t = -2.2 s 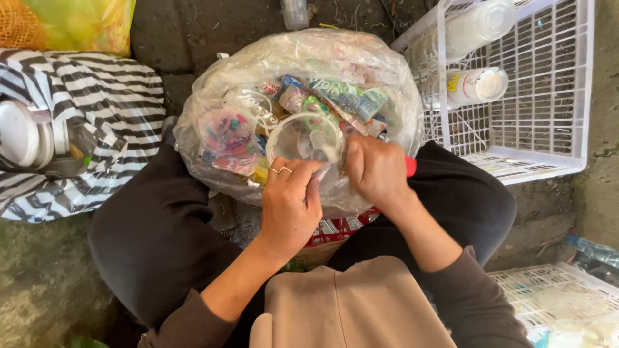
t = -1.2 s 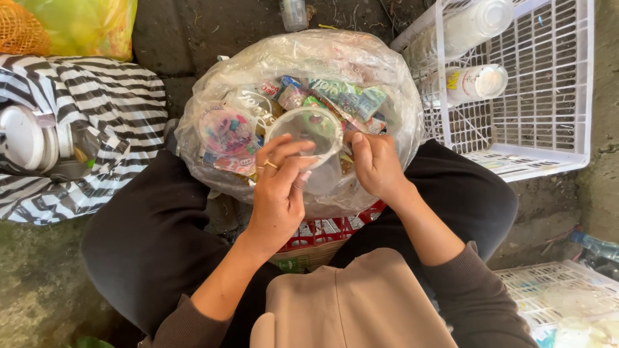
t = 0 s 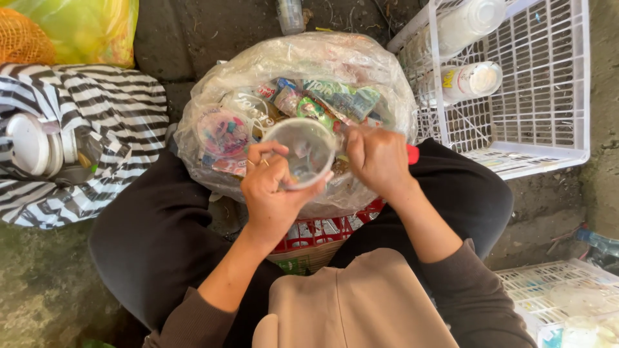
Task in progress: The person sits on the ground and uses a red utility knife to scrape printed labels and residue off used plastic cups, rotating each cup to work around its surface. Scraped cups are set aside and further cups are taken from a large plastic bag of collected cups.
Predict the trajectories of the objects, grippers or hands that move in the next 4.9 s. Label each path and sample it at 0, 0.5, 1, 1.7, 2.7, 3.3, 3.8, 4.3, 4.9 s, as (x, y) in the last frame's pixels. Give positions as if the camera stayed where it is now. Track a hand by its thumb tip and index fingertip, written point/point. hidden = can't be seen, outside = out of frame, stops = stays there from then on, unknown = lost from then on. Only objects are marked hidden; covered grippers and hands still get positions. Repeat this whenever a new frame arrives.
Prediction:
red utility knife: (410, 155) (394, 155) (406, 156) (400, 157) (411, 144) (403, 150) stops
clear plastic cup with small green logo: (301, 155) (304, 142) (301, 142) (315, 145) (306, 144) (303, 146) (307, 150) (316, 151) (307, 142)
left hand: (322, 172)/(287, 184) (303, 166)/(310, 154) (315, 160)/(313, 154) (317, 167)/(321, 156) (324, 168)/(300, 173) (323, 164)/(287, 175) (323, 165)/(285, 179) (331, 182)/(299, 181) (325, 165)/(301, 171)
right hand: (353, 132)/(350, 139) (340, 141)/(338, 151) (345, 137)/(346, 146) (348, 133)/(348, 147) (352, 121)/(350, 133) (346, 139)/(344, 147) (351, 131)/(345, 143) (355, 125)/(353, 149) (344, 141)/(344, 152)

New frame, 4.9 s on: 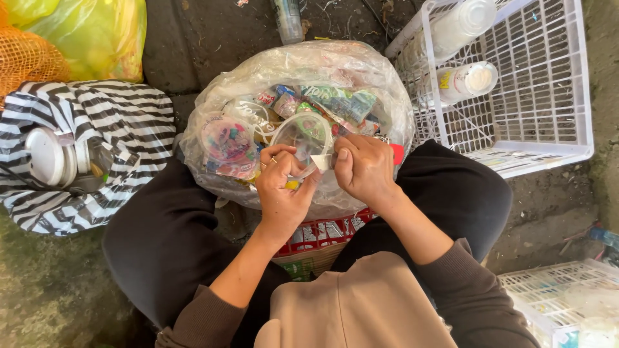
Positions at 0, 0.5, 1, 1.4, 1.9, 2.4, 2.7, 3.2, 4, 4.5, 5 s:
red utility knife: (396, 155) (401, 155) hidden hidden hidden (361, 148) (351, 158) (403, 169) (394, 146) (396, 133) (396, 125)
clear plastic cup with small green logo: (306, 149) (310, 157) (310, 166) (306, 166) (313, 187) (318, 169) (316, 186) (285, 157) (279, 165) (290, 176) (281, 196)
left hand: (324, 170)/(301, 177) (326, 175)/(293, 189) (324, 189)/(289, 197) (317, 194)/(288, 196) (314, 213)/(284, 208) (346, 198)/(277, 144) (322, 235)/(306, 145) (299, 181)/(274, 134) (288, 185)/(273, 132) (297, 211)/(292, 147) (283, 217)/(299, 165)
right hand: (340, 147)/(342, 158) (357, 126)/(354, 143) (354, 136)/(351, 151) (349, 135)/(340, 144) (346, 141)/(337, 153) (333, 154)/(341, 148) (325, 162)/(333, 156) (334, 143)/(345, 157) (323, 151)/(333, 156) (327, 150)/(339, 156) (323, 150)/(335, 152)

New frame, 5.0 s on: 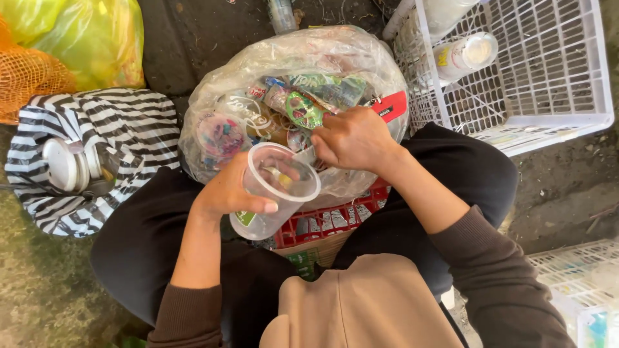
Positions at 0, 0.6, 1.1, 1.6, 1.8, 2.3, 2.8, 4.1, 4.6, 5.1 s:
red utility knife: (387, 108) (372, 157) (560, 122) (476, 79) (474, 73) (413, 76) (231, 84) (329, 125) (326, 109) (326, 128)
clear plastic cup with small green logo: (273, 189) (274, 147) (486, 52) (456, 62) (454, 59) (465, 61) stops
green-rimmed clear plastic cup: hidden hidden outside outside outside outside outside (288, 40) (305, 72) (305, 99)
stack of printed clear plastic cups: (281, 15) (281, 15) (281, 15) outside outside outside (135, 74) (247, 107) (190, 55) (229, 92)
left hand: (276, 210)/(291, 157) (241, 132)/(274, 133) (207, 53)/(213, 52) (266, 6)/(239, 10) (275, 21)/(250, 21) (240, 24)/outside (206, 100)/outside (298, 122)/(239, 21) (287, 116)/(287, 45) (296, 136)/(302, 66)
right hand: (314, 140)/(328, 141) (298, 191)/(278, 145) (469, 75)/(517, 21) (446, 89)/(468, 39) (446, 83)/(470, 40) (454, 60)/(496, 1) (153, 103)/(158, 52) (287, 116)/(331, 60) (286, 127)/(325, 42) (296, 141)/(326, 63)

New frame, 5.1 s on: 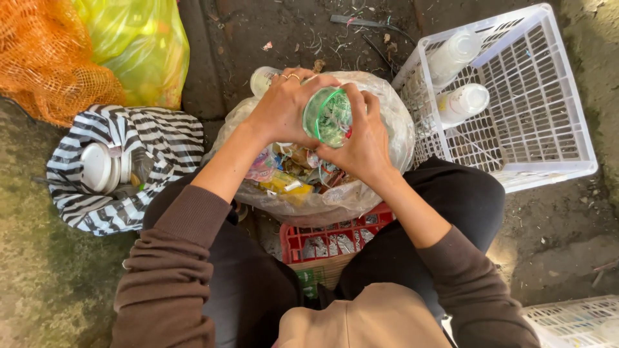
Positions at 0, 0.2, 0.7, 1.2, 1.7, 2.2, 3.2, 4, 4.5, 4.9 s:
red utility knife: (349, 132) (403, 143) (398, 112) (391, 125) (329, 132) (428, 122) (363, 143) (384, 167) (394, 159) (392, 154)
green-rimmed clear plastic cup: (330, 116) (335, 118) (333, 119) (314, 133) (300, 115) (367, 86) (291, 158) (294, 165) (293, 174) (293, 175)
stack of printed clear plastic cups: (280, 90) (283, 96) (270, 74) (253, 102) (231, 108) (72, 138) (111, 151) stops
left hand: (322, 140)/(335, 82) (319, 145)/(335, 85) (326, 149)/(343, 84) (312, 151)/(318, 105) (302, 139)/(303, 89) (112, 133)/(61, 105) (304, 148)/(284, 103) (306, 163)/(275, 127) (306, 174)/(282, 139) (304, 186)/(283, 133)
right hand: (323, 143)/(355, 79) (335, 151)/(341, 81) (347, 161)/(323, 126) (340, 152)/(308, 134) (305, 134)/(303, 131) (406, 102)/(412, 111) (337, 147)/(332, 145) (329, 176)/(338, 185) (331, 166)/(343, 174) (333, 171)/(344, 176)

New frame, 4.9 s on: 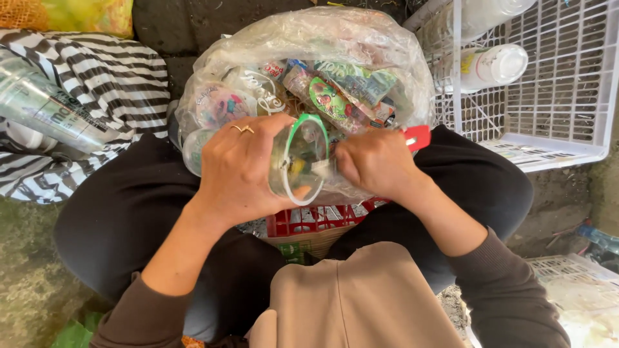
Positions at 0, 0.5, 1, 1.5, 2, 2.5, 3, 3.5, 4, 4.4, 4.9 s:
red utility knife: (413, 138) (419, 120) (409, 117) (405, 133) (400, 149) (381, 147) (362, 145) (344, 143) (366, 143) (383, 144) (405, 145)
green-rimmed clear plastic cup: (292, 159) (295, 157) (296, 176) (296, 121) (277, 133) (295, 143) (299, 138) (293, 133) (303, 136) (313, 130) (312, 116)
left hand: (308, 180)/(287, 116) (290, 195)/(300, 123) (285, 215)/(315, 157) (321, 171)/(286, 88) (308, 169)/(252, 112) (318, 184)/(278, 113) (320, 180)/(271, 91) (319, 169)/(270, 103) (316, 169)/(270, 100) (312, 154)/(273, 97) (329, 141)/(299, 154)
right hand: (340, 153)/(351, 158) (344, 135)/(352, 140) (345, 155)/(360, 158) (367, 123)/(351, 149) (351, 131)/(346, 144) (356, 125)/(353, 118) (356, 135)/(349, 148) (361, 125)/(348, 134) (362, 124)/(348, 128) (363, 103)/(347, 125) (356, 120)/(352, 133)

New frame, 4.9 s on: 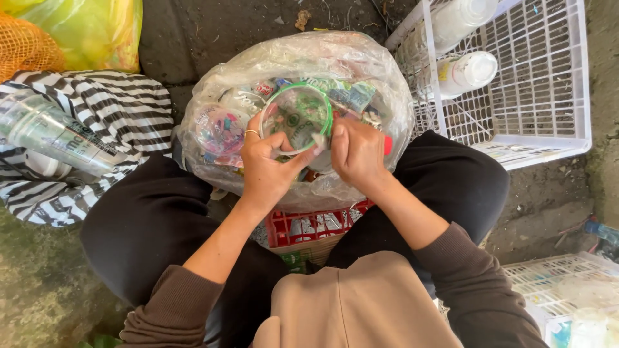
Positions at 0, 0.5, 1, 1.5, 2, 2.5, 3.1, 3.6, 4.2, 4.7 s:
red utility knife: (387, 145) (388, 142) (388, 140) (388, 137) (385, 148) (384, 142) (380, 147) (380, 144) (372, 133) (365, 124)
green-rimmed clear plastic cup: (299, 124) (298, 132) (301, 136) (301, 143) (299, 139) (294, 139) (296, 138) (292, 134) (292, 137) (292, 127)
left hand: (316, 146)/(289, 160) (310, 157)/(280, 167) (315, 167)/(295, 161) (318, 153)/(304, 149) (316, 156)/(299, 161) (315, 155)/(313, 149) (311, 161)/(315, 153) (315, 157)/(308, 157) (311, 156)/(303, 158) (300, 134)/(296, 129)
right hand: (340, 125)/(337, 137) (344, 117)/(335, 120) (344, 110)/(334, 120) (334, 118)/(335, 132) (334, 123)/(338, 141) (327, 125)/(331, 140) (337, 115)/(342, 134) (329, 119)/(335, 135) (342, 105)/(339, 122) (350, 106)/(354, 103)

